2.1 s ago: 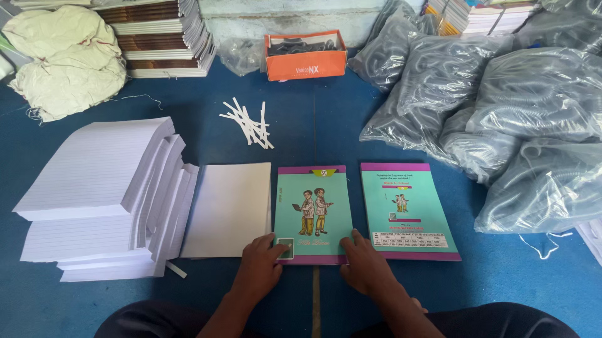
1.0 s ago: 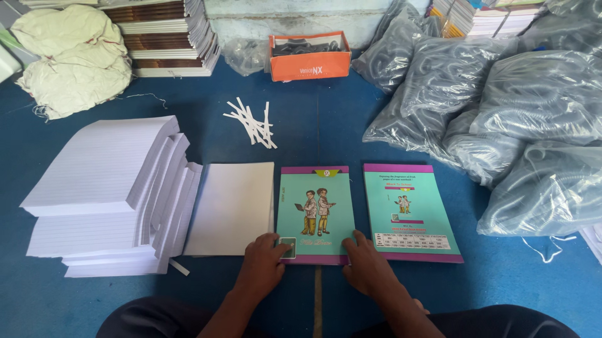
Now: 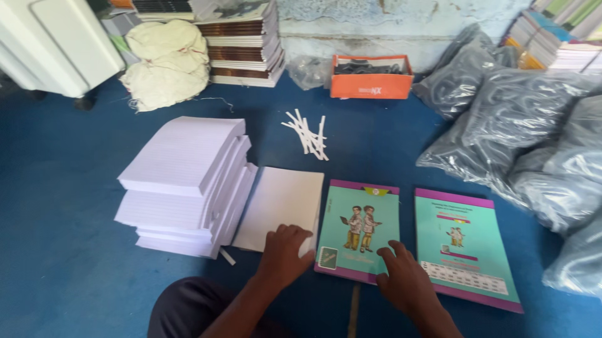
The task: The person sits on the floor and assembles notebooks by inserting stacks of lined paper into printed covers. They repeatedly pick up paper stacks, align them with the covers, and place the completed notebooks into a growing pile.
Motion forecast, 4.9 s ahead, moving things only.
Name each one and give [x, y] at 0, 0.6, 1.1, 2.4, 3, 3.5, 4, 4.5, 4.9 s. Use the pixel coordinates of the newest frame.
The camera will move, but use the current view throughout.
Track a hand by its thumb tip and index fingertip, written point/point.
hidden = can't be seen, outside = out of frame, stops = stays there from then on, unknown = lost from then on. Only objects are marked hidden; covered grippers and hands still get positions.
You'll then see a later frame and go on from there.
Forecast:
left hand: [311, 254]/[309, 235] [246, 201]/[241, 186] [227, 175]/[225, 176] [204, 171]/[194, 171] [204, 169]/[194, 167] [201, 167]/[191, 167] [195, 168]/[187, 164] [199, 170]/[187, 170] [205, 174]/[192, 169]
right hand: [383, 277]/[381, 252] [338, 263]/[339, 240] [329, 259]/[331, 237] [334, 261]/[336, 242] [334, 262]/[337, 243] [331, 248]/[335, 233] [235, 161]/[236, 166] [211, 141]/[216, 164] [201, 150]/[207, 160]

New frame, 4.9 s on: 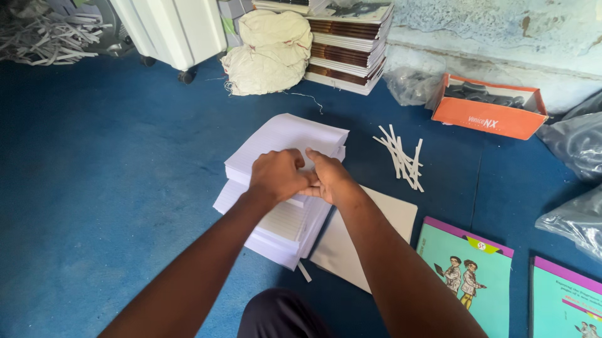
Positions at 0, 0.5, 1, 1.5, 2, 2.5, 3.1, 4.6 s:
bundle of lined paper: [287, 146] [290, 146] [290, 144] [316, 117] [403, 115] [477, 189] [457, 283] [456, 292]
left hand: [313, 177]/[299, 168] [249, 156]/[251, 147] [252, 156]/[273, 171] [275, 118]/[284, 119] [319, 77]/[366, 107] [431, 160]/[431, 167] [416, 283]/[411, 278] [434, 279]/[417, 283]
right hand: [309, 150]/[307, 160] [303, 164]/[303, 164] [312, 153]/[312, 151] [347, 117]/[348, 113] [452, 115]/[442, 109] [531, 201]/[523, 181] [495, 325]/[491, 316] [480, 325]/[486, 330]

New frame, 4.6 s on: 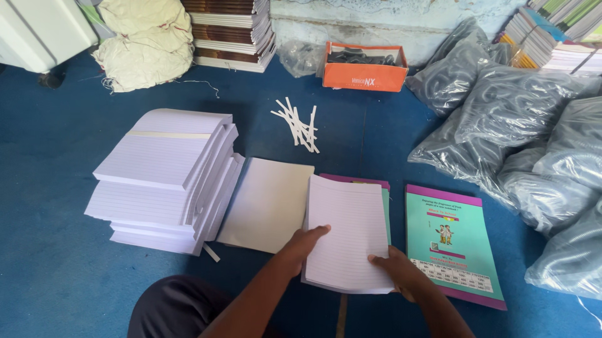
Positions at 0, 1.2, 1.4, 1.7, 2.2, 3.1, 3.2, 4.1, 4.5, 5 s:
bundle of lined paper: [347, 234] [348, 237] [347, 237] [348, 236] [348, 237] [316, 222] [315, 219] [345, 222] [350, 236] [333, 273]
teal illustrated front cover: [374, 183] [374, 183] [374, 183] [374, 183] [374, 183] [374, 183] [375, 233] [448, 208] [460, 205] [370, 221]
left hand: [327, 228]/[319, 236] [326, 225]/[320, 233] [325, 228]/[319, 233] [326, 229]/[320, 233] [329, 237]/[320, 228] [296, 228]/[289, 221] [295, 227]/[288, 220] [325, 227]/[320, 217] [330, 239]/[323, 230] [320, 226]/[319, 229]
right hand: [370, 255]/[378, 258] [371, 257]/[381, 261] [371, 258]/[379, 260] [372, 259]/[379, 261] [371, 260]/[378, 260] [374, 263]/[400, 259] [375, 264]/[397, 263] [473, 239]/[482, 235] [479, 240]/[489, 237] [402, 245]/[407, 240]

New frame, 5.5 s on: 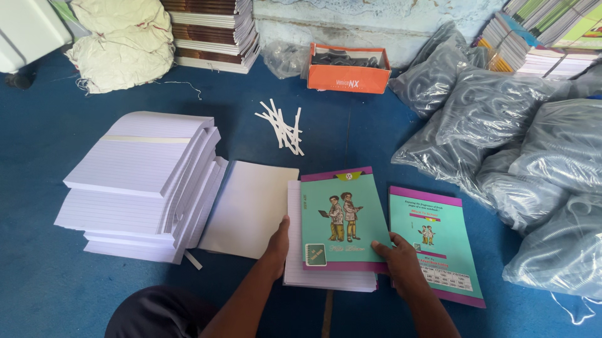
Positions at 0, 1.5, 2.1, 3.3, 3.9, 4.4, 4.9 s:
bundle of lined paper: [315, 276] [325, 286] [327, 289] [328, 285] [307, 242] [342, 269] [348, 275]
teal illustrated front cover: [343, 220] [328, 231] [331, 232] [334, 227] [301, 183] [341, 211] [347, 220]
teal back cover with table: [434, 243] [434, 243] [434, 243] [444, 204] [375, 212] [354, 279] [353, 283]
left hand: [287, 219]/[290, 228] [305, 226]/[303, 228] [308, 236]/[304, 225] [310, 231]/[307, 220] [276, 195]/[278, 187] [317, 219]/[316, 209] [324, 226]/[320, 218]
right hand: [375, 243]/[380, 238] [351, 254]/[372, 250] [384, 251]/[411, 245] [460, 213]/[463, 204] [402, 226]/[404, 215] [386, 238]/[381, 237] [398, 224]/[383, 239]

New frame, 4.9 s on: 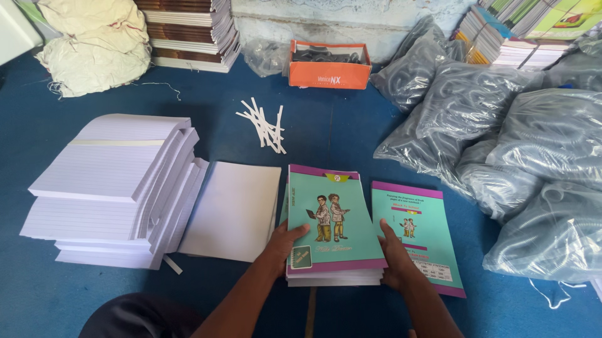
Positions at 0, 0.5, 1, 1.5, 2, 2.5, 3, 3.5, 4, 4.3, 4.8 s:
bundle of lined paper: [334, 274] [332, 282] [331, 285] [331, 286] stops
teal illustrated front cover: [331, 219] [332, 226] [331, 230] stops
left hand: [308, 226]/[305, 218] [310, 230]/[303, 222] [302, 231]/[302, 237] [298, 241]/[302, 239] [299, 246]/[302, 245] [303, 244]/[291, 231] [299, 226]/[277, 209] [301, 224]/[285, 202] [300, 233]/[284, 202] stops
right hand: [381, 221]/[367, 237] [361, 240]/[362, 249] [361, 242]/[361, 250] [363, 235]/[365, 249] [357, 246]/[359, 252] [358, 240]/[359, 249] [363, 233]/[362, 248] [364, 234]/[367, 246] [357, 241]/[357, 251] stops

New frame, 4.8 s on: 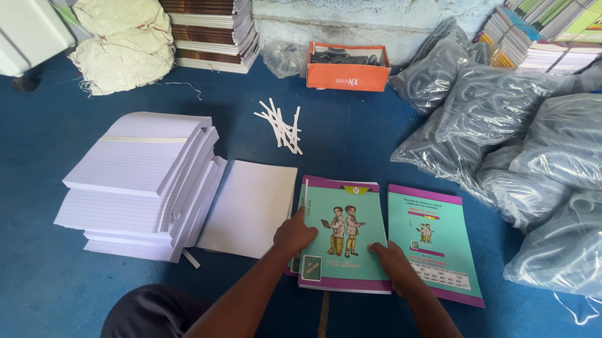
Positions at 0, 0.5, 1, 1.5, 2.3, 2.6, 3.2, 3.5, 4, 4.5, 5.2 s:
bundle of lined paper: [345, 291] [345, 290] [347, 290] [346, 289] [345, 286] [346, 284] [345, 287] [347, 286] [362, 287] [363, 288] [369, 287]
clear plastic sheet: [247, 207] [247, 207] [247, 207] [247, 207] [248, 207] [249, 206] [301, 192] [337, 224] [339, 229] [337, 230] [343, 230]
left hand: [315, 231]/[299, 204] [313, 232]/[299, 205] [312, 232]/[299, 206] [286, 229]/[279, 218] [265, 257]/[262, 243] [256, 226]/[254, 233] [288, 193]/[289, 197] [339, 221]/[333, 234] [367, 252]/[358, 261] [343, 276]/[347, 255] [348, 269]/[351, 250]

